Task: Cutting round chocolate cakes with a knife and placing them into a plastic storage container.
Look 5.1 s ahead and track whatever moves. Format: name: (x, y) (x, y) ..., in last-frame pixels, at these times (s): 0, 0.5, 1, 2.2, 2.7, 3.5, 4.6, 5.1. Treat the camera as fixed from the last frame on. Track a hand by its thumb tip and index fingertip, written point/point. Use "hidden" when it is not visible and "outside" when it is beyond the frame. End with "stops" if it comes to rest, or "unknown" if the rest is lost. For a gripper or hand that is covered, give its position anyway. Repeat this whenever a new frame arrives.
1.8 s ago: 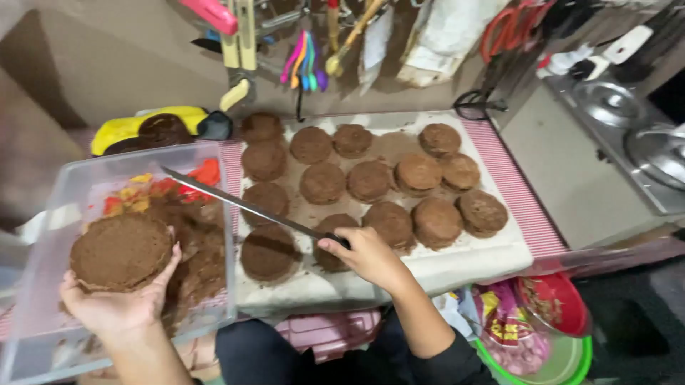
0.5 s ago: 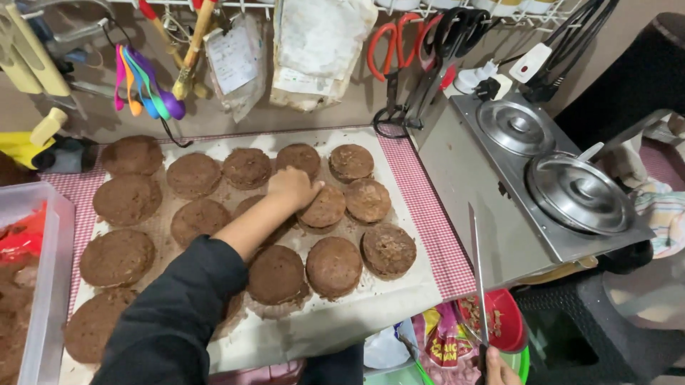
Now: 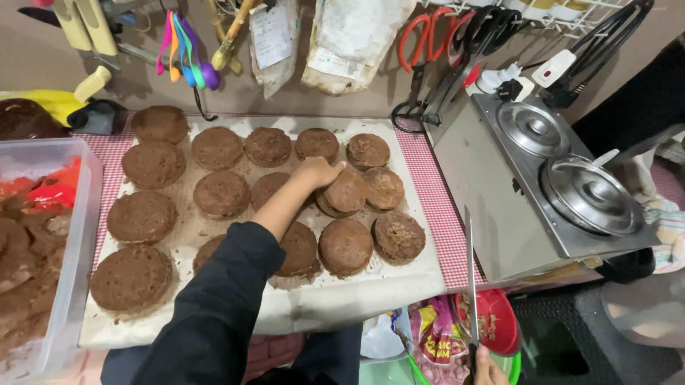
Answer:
long serrated knife with black handle: (472, 299) (463, 306) (441, 283) (56, 292) (50, 282) (67, 281) outside outside
round chocolate cake: (342, 190) (341, 194) (206, 154) outside outside outside outside outside
left hand: (347, 162)/(322, 162) (356, 184)/(327, 170) (200, 141)/(216, 130) outside outside outside outside outside
right hand: (484, 349)/(466, 356) (472, 348)/(458, 367) (451, 319)/(435, 312) (84, 300)/(108, 262) (82, 291)/(107, 255) (97, 286)/(122, 254) (8, 303)/(34, 270) outside/(27, 278)

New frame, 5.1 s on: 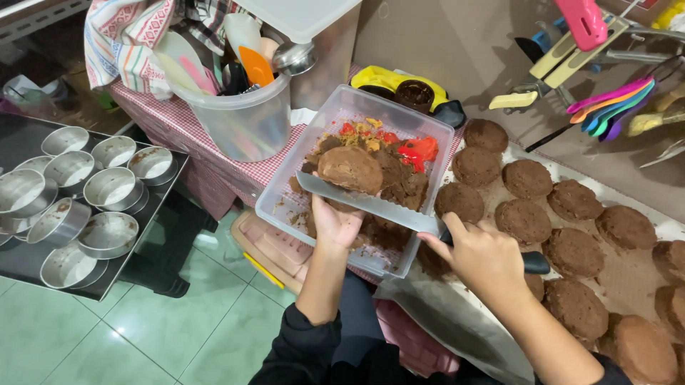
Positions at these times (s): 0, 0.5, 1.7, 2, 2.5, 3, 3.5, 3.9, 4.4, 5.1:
long serrated knife with black handle: (412, 220) (407, 222) (406, 223) (406, 224) (406, 217) (402, 201) (405, 198) (411, 165) (411, 217) (404, 208)
left hand: (315, 172)/(343, 163) (317, 177)/(341, 167) (312, 177)/(342, 168) (310, 174)/(343, 164) (315, 172)/(348, 163) (316, 174)/(352, 171) (313, 176)/(351, 178) (313, 170)/(350, 170) (319, 162)/(347, 187) (326, 173)/(360, 176)
right hand: (428, 237)/(455, 229) (418, 243)/(447, 234) (421, 248)/(445, 236) (422, 248)/(447, 235) (421, 240)/(445, 228) (417, 222)/(442, 213) (422, 220)/(445, 209) (433, 169)/(429, 205) (440, 234)/(457, 220) (424, 226)/(450, 213)

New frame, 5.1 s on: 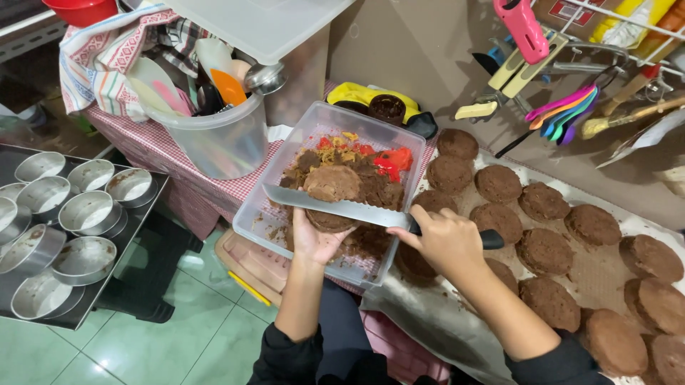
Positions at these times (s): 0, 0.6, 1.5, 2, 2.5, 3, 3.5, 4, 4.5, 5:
long serrated knife with black handle: (377, 216) (373, 211) (390, 222) (394, 222) (391, 213) (379, 194) (379, 191) (388, 225) (377, 220) (380, 213)
left hand: (300, 187)/(335, 188) (304, 186)/(333, 186) (295, 195)/(326, 191) (298, 189)/(331, 190) (291, 190)/(326, 189) (304, 185)/(341, 188) (293, 186)/(328, 182) (284, 192)/(312, 204) (286, 192)/(308, 185) (296, 199)/(311, 184)
right hand: (396, 233)/(420, 219) (387, 228)/(410, 215) (415, 239)/(430, 230) (415, 242)/(434, 228) (411, 231)/(428, 222) (398, 211)/(415, 202) (398, 203)/(405, 215) (408, 240)/(426, 224) (395, 239)/(416, 224) (391, 233)/(416, 222)

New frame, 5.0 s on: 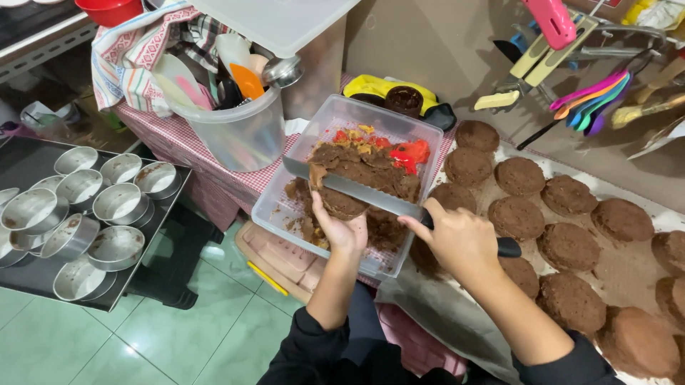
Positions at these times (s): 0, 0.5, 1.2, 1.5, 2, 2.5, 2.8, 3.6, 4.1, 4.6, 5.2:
long serrated knife with black handle: (396, 205) (404, 172) (398, 194) (399, 181) (406, 195) (406, 187) (399, 179) (408, 195) (401, 187) (417, 183) (402, 232)
round chocolate cake: (345, 191) (342, 188) (336, 203) (334, 202) (332, 198) (304, 186) (329, 183) (361, 184) (338, 191) stops
left hand: (313, 191)/(327, 177) (308, 185)/(318, 172) (305, 183)/(340, 183) (304, 184)/(338, 182) (300, 183)/(332, 180) (267, 187)/(293, 173) (307, 168)/(305, 147) (329, 178)/(347, 167) (306, 186)/(332, 177) (297, 185)/(325, 175) (301, 193)/(324, 180)
right hand: (407, 226)/(432, 215) (422, 184)/(427, 200) (409, 209)/(427, 200) (421, 195)/(427, 203) (415, 205)/(430, 206) (406, 203)/(416, 191) (375, 177)/(381, 154) (400, 156)/(373, 156) (395, 190)/(410, 173) (429, 211)/(439, 193) (427, 251)/(439, 242)

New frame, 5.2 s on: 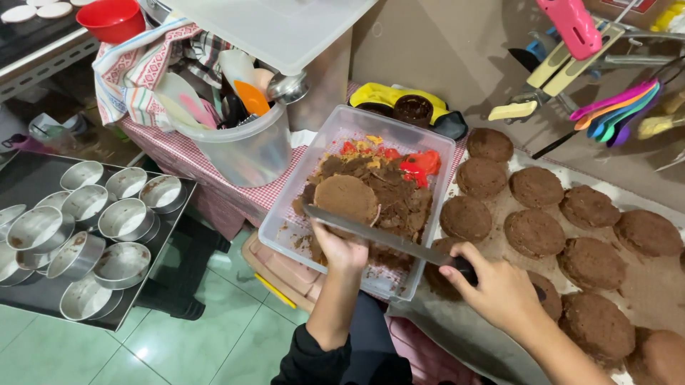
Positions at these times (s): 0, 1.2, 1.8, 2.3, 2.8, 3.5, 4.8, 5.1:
long serrated knife with black handle: (417, 250) (421, 262) (387, 246) (389, 237) (410, 228) (387, 242) (402, 214) (382, 238)
round chocolate cake: (346, 203) (337, 207) (339, 202) (342, 203) (331, 205) (334, 203) (327, 206) (328, 205)
left hand: (311, 209)/(334, 194) (303, 215)/(323, 192) (304, 213)/(323, 194) (308, 204)/(325, 188) (296, 207)/(315, 193) (302, 212)/(316, 197) (293, 208)/(308, 192) (292, 215)/(311, 199)
right hand: (444, 271)/(457, 260) (443, 284)/(463, 265) (405, 264)/(422, 249) (403, 258)/(424, 243) (425, 240)/(430, 243) (404, 261)/(421, 247) (410, 222)/(415, 230) (406, 257)/(421, 242)

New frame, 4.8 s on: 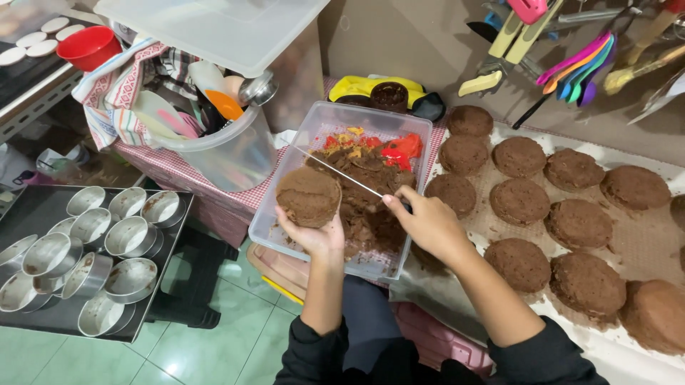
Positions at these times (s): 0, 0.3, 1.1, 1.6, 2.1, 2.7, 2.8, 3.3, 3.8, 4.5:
long serrated knife with black handle: (377, 195) (360, 220) (351, 216) (343, 213) (358, 211) (362, 204) (372, 209) (371, 192) (391, 185) (421, 146)
round chocolate cake: (308, 197) (310, 197) (318, 198) (312, 197) (321, 199) (317, 199) (313, 198) (315, 200) (297, 198) (284, 200)
left hand: (273, 201)/(289, 186) (276, 209)/(294, 192) (282, 209)/(300, 189) (282, 212)/(296, 191) (290, 208)/(306, 189) (283, 205)/(300, 190) (279, 204)/(295, 190) (280, 205)/(296, 189) (260, 197)/(281, 186) (246, 202)/(269, 186)
right hand: (386, 201)/(394, 209) (386, 235)/(400, 220) (369, 234)/(386, 219) (360, 232)/(379, 218) (370, 227)/(389, 213) (375, 223)/(394, 209) (383, 226)/(403, 212) (381, 207)/(395, 201) (398, 196)/(413, 191) (444, 145)/(426, 140)

